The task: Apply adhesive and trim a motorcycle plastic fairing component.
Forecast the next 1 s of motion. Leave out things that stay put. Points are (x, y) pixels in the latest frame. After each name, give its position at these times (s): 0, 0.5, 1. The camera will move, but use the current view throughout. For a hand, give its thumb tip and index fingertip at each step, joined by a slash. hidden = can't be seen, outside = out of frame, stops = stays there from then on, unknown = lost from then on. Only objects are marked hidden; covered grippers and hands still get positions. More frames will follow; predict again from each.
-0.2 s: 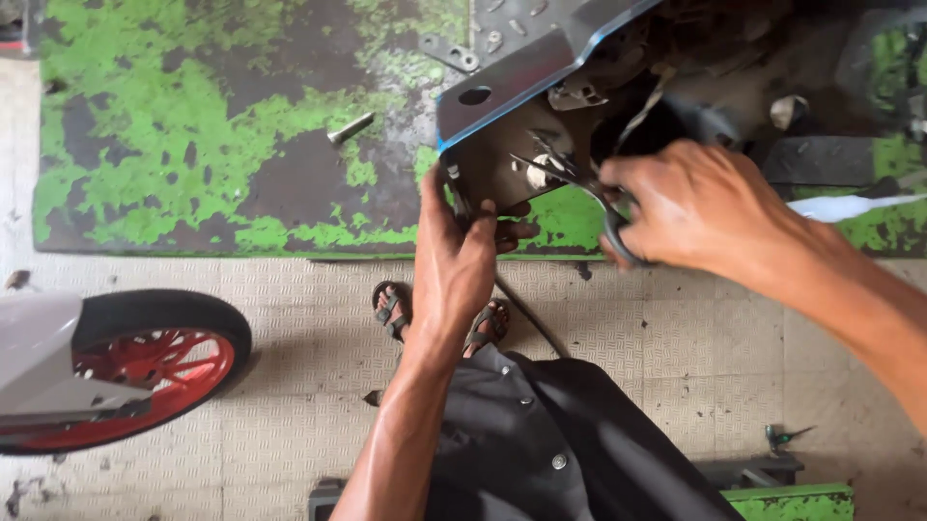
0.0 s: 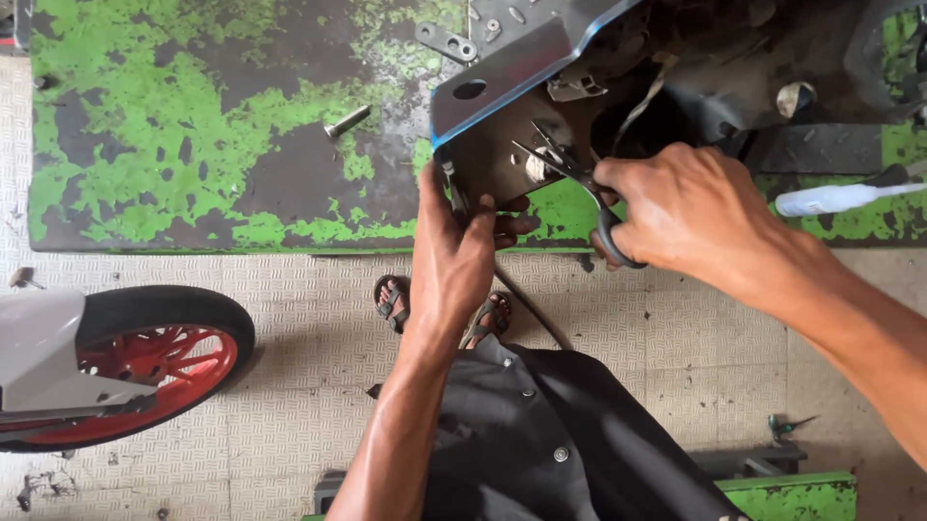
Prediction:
black-handled scissors: (579, 175) (588, 169) (668, 149)
left hand: (485, 202)/(464, 154) (481, 198)/(452, 147) (505, 188)/(456, 134)
right hand: (635, 223)/(609, 171) (654, 195)/(619, 160) (702, 212)/(693, 157)

